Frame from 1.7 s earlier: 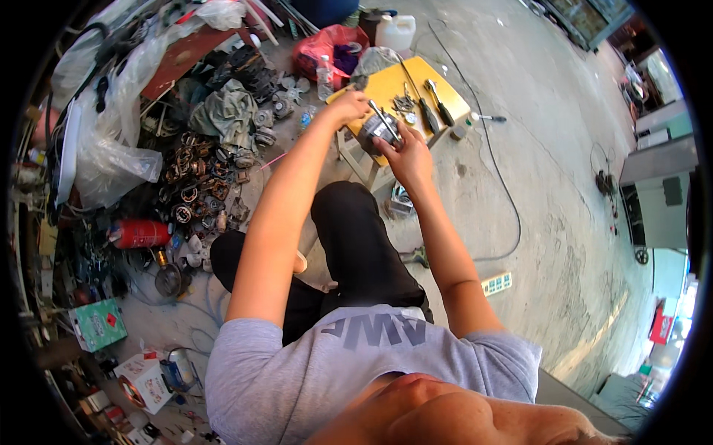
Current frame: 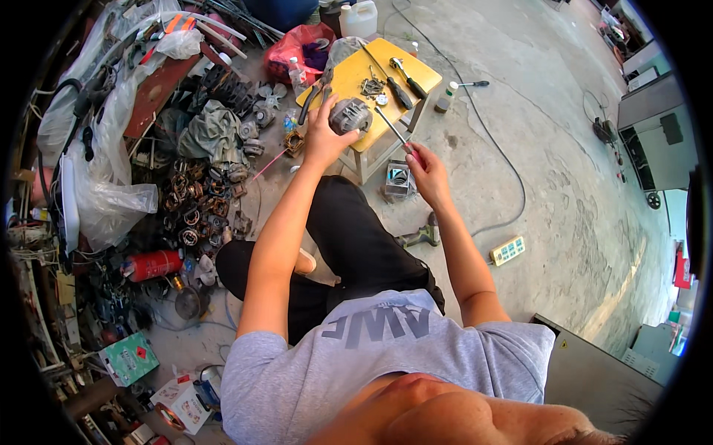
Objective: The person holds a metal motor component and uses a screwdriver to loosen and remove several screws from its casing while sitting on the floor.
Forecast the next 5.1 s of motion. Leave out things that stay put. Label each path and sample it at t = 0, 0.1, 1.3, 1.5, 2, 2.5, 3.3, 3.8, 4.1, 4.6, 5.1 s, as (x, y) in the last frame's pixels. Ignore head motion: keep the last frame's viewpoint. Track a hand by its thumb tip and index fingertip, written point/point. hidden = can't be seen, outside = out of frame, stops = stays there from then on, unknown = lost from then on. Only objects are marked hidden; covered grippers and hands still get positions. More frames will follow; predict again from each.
gray metal motor: (350, 117) (349, 119) (355, 116) (353, 117) (358, 115) (361, 115) (370, 99) (369, 99) (372, 96) (369, 107) (366, 111)
red-handled socket screwdriver: (402, 139) (400, 139) (397, 136) (394, 137) (395, 136) (395, 135) (406, 126) (407, 125) (412, 128) (407, 127) (406, 129)
left hand: (354, 132)/(333, 94) (355, 135)/(336, 96) (362, 133)/(351, 101) (361, 133)/(349, 101) (366, 132)/(354, 100) (369, 133)/(358, 101) (379, 129)/(365, 96) (379, 127)/(364, 94) (382, 126)/(368, 94) (375, 130)/(362, 98) (370, 132)/(360, 99)
right hand: (408, 157)/(409, 147) (407, 156)/(408, 145) (404, 145)/(399, 137) (404, 148)/(408, 151) (399, 154)/(404, 149) (404, 155)/(403, 151) (425, 141)/(416, 128) (422, 140)/(416, 136) (426, 137)/(416, 137) (418, 140)/(421, 146) (417, 144)/(420, 141)

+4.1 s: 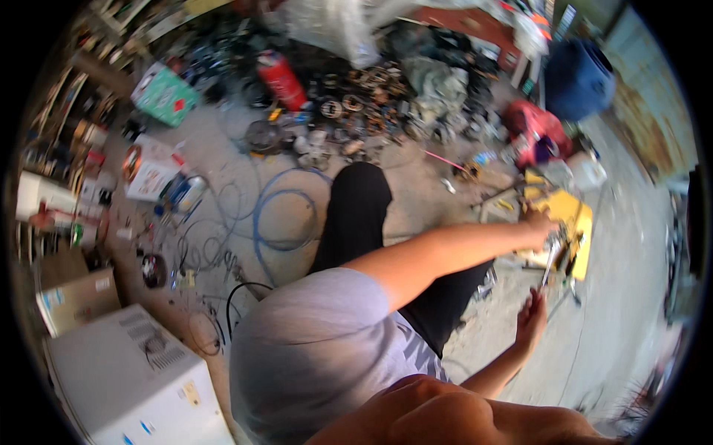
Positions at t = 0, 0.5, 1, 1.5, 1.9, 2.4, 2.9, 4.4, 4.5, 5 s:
right hand: (542, 295)/(537, 286) (540, 292)/(532, 294) (535, 292)/(534, 291) (528, 290)/(529, 295) (533, 290)/(530, 288) (529, 288)/(527, 292) (532, 288)/(527, 292) (537, 289)/(536, 287) (536, 289)/(540, 289) (542, 296)/(529, 284)

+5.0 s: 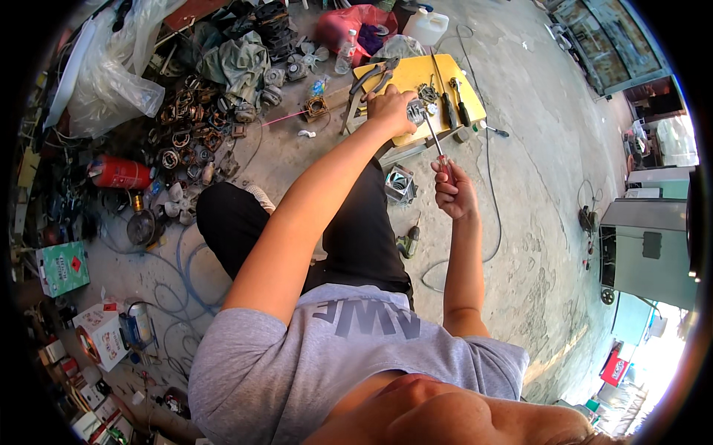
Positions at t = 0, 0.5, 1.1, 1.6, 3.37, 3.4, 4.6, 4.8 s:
red-handled socket screwdriver: (438, 147) (438, 148) (439, 146) (440, 148) (436, 147) (436, 147) (442, 107) (436, 107)
right hand: (455, 161)/(435, 160) (457, 158)/(439, 161) (441, 160)/(448, 159) (441, 164)/(445, 164) (435, 167)/(444, 170) (435, 165)/(444, 169) (425, 112)/(431, 121) (426, 113)/(431, 119)

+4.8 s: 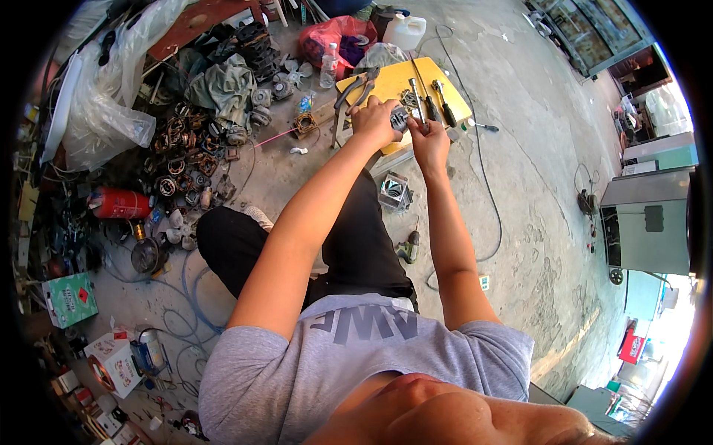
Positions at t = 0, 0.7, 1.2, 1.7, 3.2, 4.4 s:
gray metal motor: (399, 119) (399, 119) (398, 119) (399, 120) (396, 119) (383, 126)
red-handled socket screwdriver: (421, 112) (428, 109) (424, 111) (428, 113) (432, 114) (426, 134)
left hand: (397, 139)/(394, 104) (397, 138)/(396, 106) (397, 138)/(395, 105) (398, 138)/(396, 106) (399, 138)/(389, 103) (390, 89)/(375, 96)
right hand: (411, 119)/(418, 124) (413, 117)/(417, 124) (411, 120)/(416, 127) (412, 118)/(417, 127) (418, 121)/(418, 121) (413, 150)/(414, 146)

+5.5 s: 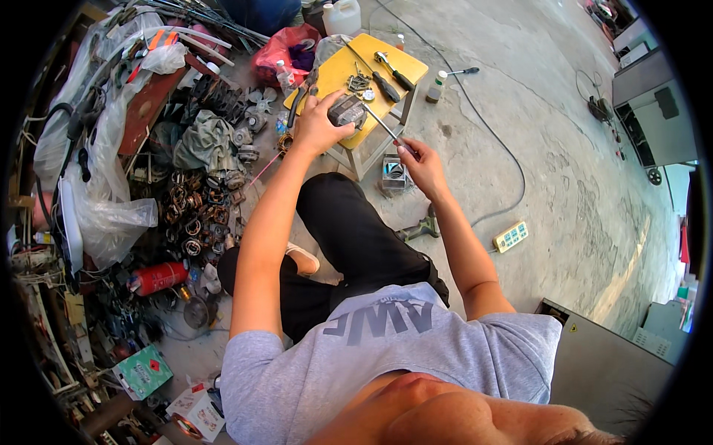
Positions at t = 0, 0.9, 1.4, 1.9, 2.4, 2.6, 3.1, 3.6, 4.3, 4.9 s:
right hand: (399, 148)/(398, 143) (412, 135)/(390, 137) (405, 144)/(405, 143) (401, 154)/(404, 141) (417, 140)/(402, 143) (407, 149)/(401, 147) (404, 149)/(411, 146) (400, 145)/(403, 150) (405, 141)/(405, 142) (402, 139)/(400, 140)

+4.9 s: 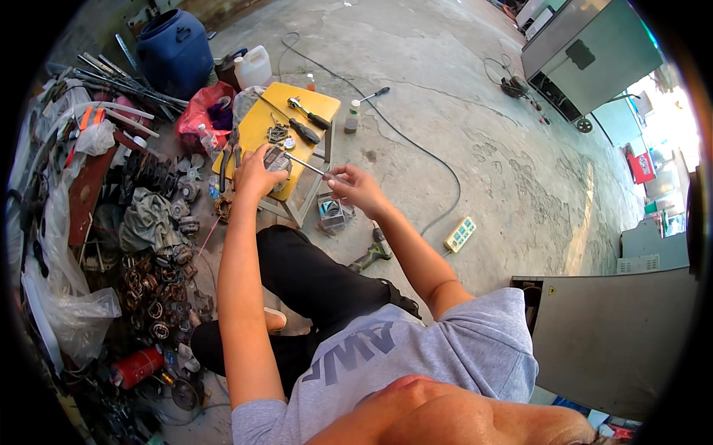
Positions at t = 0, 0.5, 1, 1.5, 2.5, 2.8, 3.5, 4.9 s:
red-handled socket screwdriver: (320, 171) (320, 169) (320, 170) (320, 170) (321, 171) (324, 173) (320, 169) (304, 134)
right hand: (330, 178)/(328, 179) (328, 181)/(338, 182) (331, 185)/(337, 171) (328, 184)/(335, 176) (327, 185)/(337, 178) (326, 188)/(337, 181) (329, 184)/(339, 174) (303, 149)/(294, 146)

